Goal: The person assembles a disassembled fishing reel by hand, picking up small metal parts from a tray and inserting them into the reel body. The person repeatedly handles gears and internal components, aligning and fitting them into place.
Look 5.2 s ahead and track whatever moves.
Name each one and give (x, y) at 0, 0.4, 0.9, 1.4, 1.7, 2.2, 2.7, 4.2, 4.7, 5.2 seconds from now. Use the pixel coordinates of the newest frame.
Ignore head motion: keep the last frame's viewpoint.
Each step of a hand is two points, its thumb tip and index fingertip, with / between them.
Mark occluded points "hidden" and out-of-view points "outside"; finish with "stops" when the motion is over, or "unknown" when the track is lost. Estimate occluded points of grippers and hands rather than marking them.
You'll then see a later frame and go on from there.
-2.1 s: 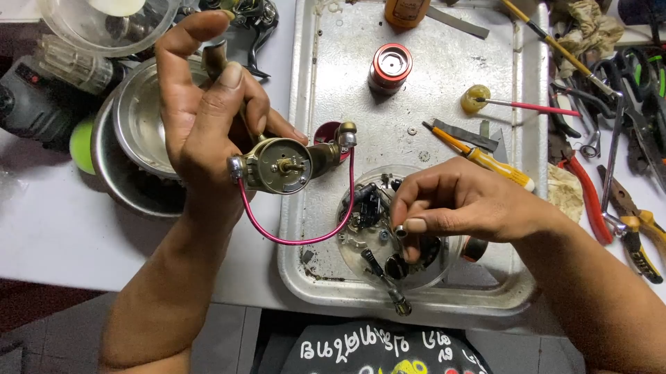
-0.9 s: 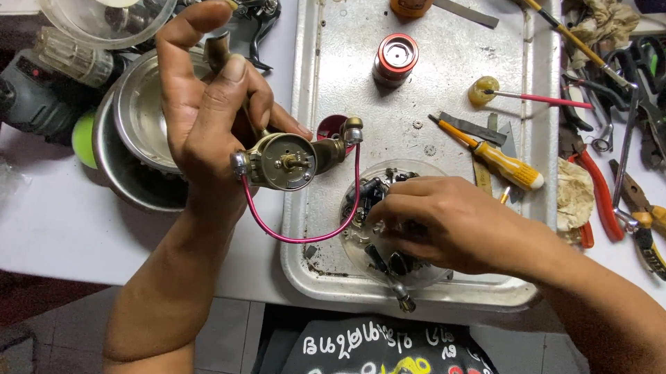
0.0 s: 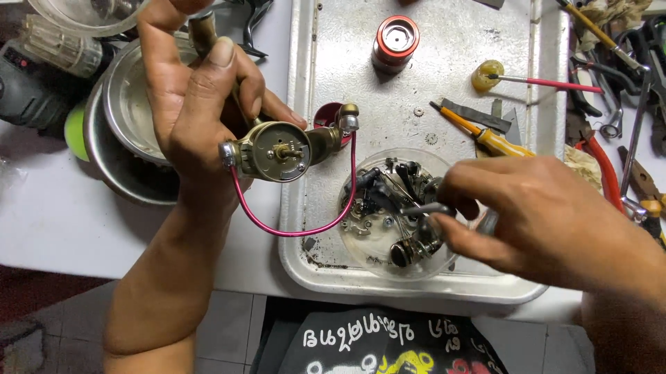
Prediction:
dark round disc with metal rim: hidden hidden hidden (434, 201) (434, 201) (434, 201) (432, 192) (365, 235) stops
metal reel crank handle: (442, 211) (411, 205) hidden hidden hidden hidden hidden hidden hidden hidden
left hand: (225, 49)/(211, 6) (222, 46)/(208, 2) (225, 48)/(207, 1) (237, 49)/(219, 1) (250, 49)/(231, 2) (246, 52)/(226, 5) (254, 46)/(244, 6) (249, 47)/outside stops
right hand: (430, 228)/(453, 218) (419, 246)/(422, 235) (450, 242)/(423, 241) (473, 252)/(402, 233) (482, 235)/(470, 242) (496, 223)/(412, 208) (459, 198)/(478, 204) (440, 180)/(426, 159) (440, 243)/(436, 212) (423, 199)/(418, 176)

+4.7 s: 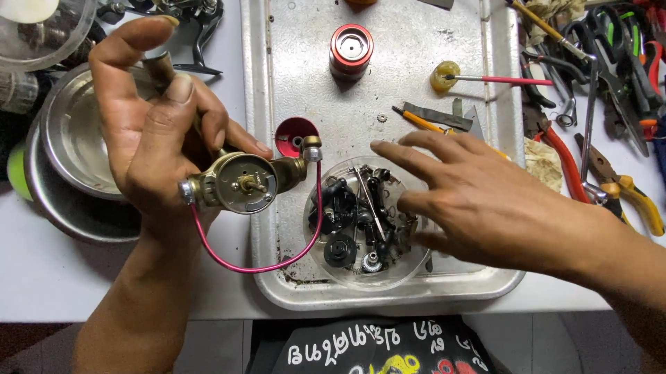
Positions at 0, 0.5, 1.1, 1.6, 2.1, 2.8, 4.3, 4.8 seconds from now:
clear plastic bowl of reel parts: (368, 222) (368, 222) (368, 222) (368, 222) (368, 222) (368, 222) (495, 107) (384, 208)
dark round disc with metal rim: (339, 250) (339, 250) (339, 250) (339, 250) (339, 250) (339, 250) (433, 134) hidden
right hand: (416, 250)/(409, 218) (394, 208)/(388, 186) (396, 195)/(383, 191) (403, 256)/(413, 238) (384, 214)/(359, 200) (381, 202)/(368, 180) (538, 47)/(511, 21) (408, 171)/(379, 149)

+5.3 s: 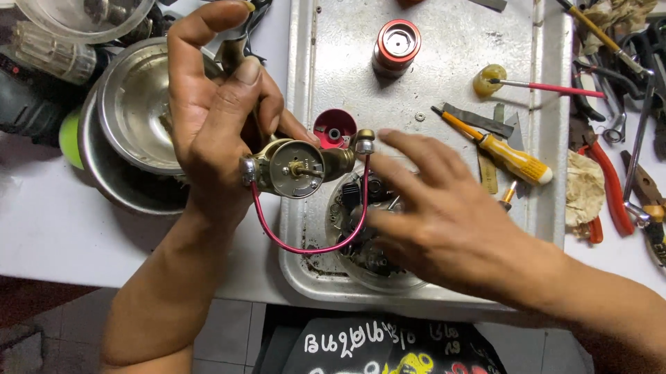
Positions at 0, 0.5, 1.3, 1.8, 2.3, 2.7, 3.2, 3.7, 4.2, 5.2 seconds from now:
gold fishing reel body with pink bail wire: (296, 169) (294, 170) (295, 168) (296, 166) (300, 164) (300, 165) (314, 170) (311, 169) (300, 166) (283, 160)
left hand: (251, 63)/(243, 16) (250, 64)/(244, 17) (254, 68)/(244, 25) (253, 65)/(241, 29) (263, 64)/(250, 33) (261, 66)/(249, 29) (278, 76)/(257, 30) (273, 71)/(255, 27) (252, 67)/(231, 28) (220, 57)/(200, 10)
right hand: (377, 246)/(372, 220) (398, 223)/(396, 213) (388, 225)/(380, 211) (383, 252)/(362, 227) (412, 242)/(398, 220) (403, 206)/(405, 187) (437, 245)/(408, 249) (395, 222)/(394, 208) (413, 194)/(409, 166) (370, 235)/(329, 239)

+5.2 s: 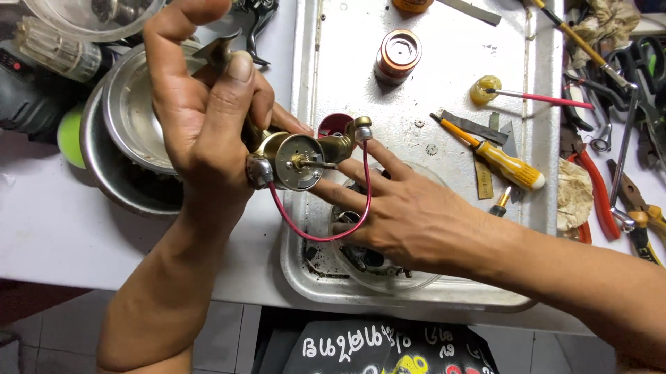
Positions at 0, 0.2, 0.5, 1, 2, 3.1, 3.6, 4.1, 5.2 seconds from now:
gold fishing reel body with pink bail wire: (296, 161) (297, 162) (298, 160) (288, 159) (306, 166) (298, 162) (295, 160) (295, 173) (297, 175)
dark round disc with metal rim: hidden hidden hidden hidden (400, 148) (370, 164) (373, 178) (369, 183) (377, 190)
left hand: (241, 61)/(222, 16) (246, 63)/(226, 14) (244, 58)/(228, 8) (235, 56)/(216, 5) (282, 83)/(270, 39) (274, 88)/(265, 42) (298, 134)/(265, 85) (314, 160)/(283, 110) (308, 159)/(275, 115)
right hand: (371, 238)/(330, 242) (349, 224)/(334, 214) (351, 229)/(359, 224) (372, 212)/(382, 204) (416, 160)/(404, 149) (377, 178)/(382, 162) (381, 189)/(384, 177) (385, 192)/(379, 178) (387, 179)/(396, 170)

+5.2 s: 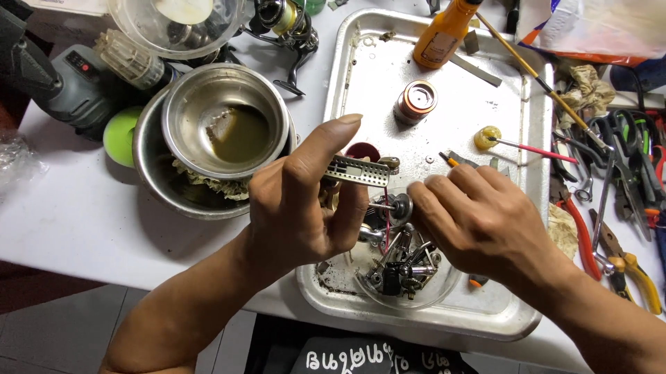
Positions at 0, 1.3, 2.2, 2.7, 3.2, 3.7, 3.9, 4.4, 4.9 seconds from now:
gold fishing reel body with pink bail wire: (349, 185) (359, 197) (348, 207) (381, 226) (387, 231) (391, 230) (391, 230) (357, 207) (372, 213)
dark round disc with metal rim: (401, 209) (402, 213) (416, 215) (433, 228) (433, 237) (434, 238) (431, 237) (424, 235) (410, 232)
left hand: (355, 173)/(343, 134) (371, 214)/(354, 162) (351, 216)/(349, 180) (420, 260)/(431, 206) (418, 260)/(434, 216) (420, 257)/(439, 214) (412, 255)/(440, 210) (383, 192)/(370, 152) (386, 224)/(368, 165)
right hand: (410, 200)/(418, 193) (398, 219)/(422, 221) (426, 223)/(426, 260) (444, 246)/(414, 218) (447, 249)/(407, 249) (449, 250)/(397, 237) (450, 256)/(399, 220) (424, 247)/(415, 207) (405, 252)/(407, 206)

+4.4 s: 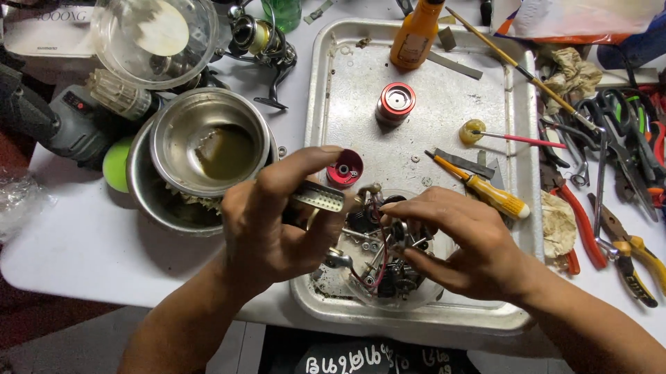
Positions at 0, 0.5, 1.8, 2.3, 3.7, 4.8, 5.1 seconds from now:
gold fishing reel body with pink bail wire: (321, 216) (331, 221) (337, 223) (336, 228) (332, 222) (337, 222) (335, 218)
dark round disc with metal rim: (399, 237) (385, 235) (384, 222) (385, 225) (383, 229) (385, 228) (384, 221)
left hand: (347, 199)/(325, 162) (346, 230)/(323, 175) (351, 229)/(329, 207) (353, 241)/(333, 212) (340, 226)/(320, 206) (342, 227)/(330, 205) (344, 221)/(320, 206)
right hand: (400, 249)/(387, 210) (382, 255)/(379, 209) (382, 242)/(369, 205) (392, 228)/(370, 213) (387, 250)/(384, 218) (400, 247)/(382, 223) (379, 244)/(380, 204)

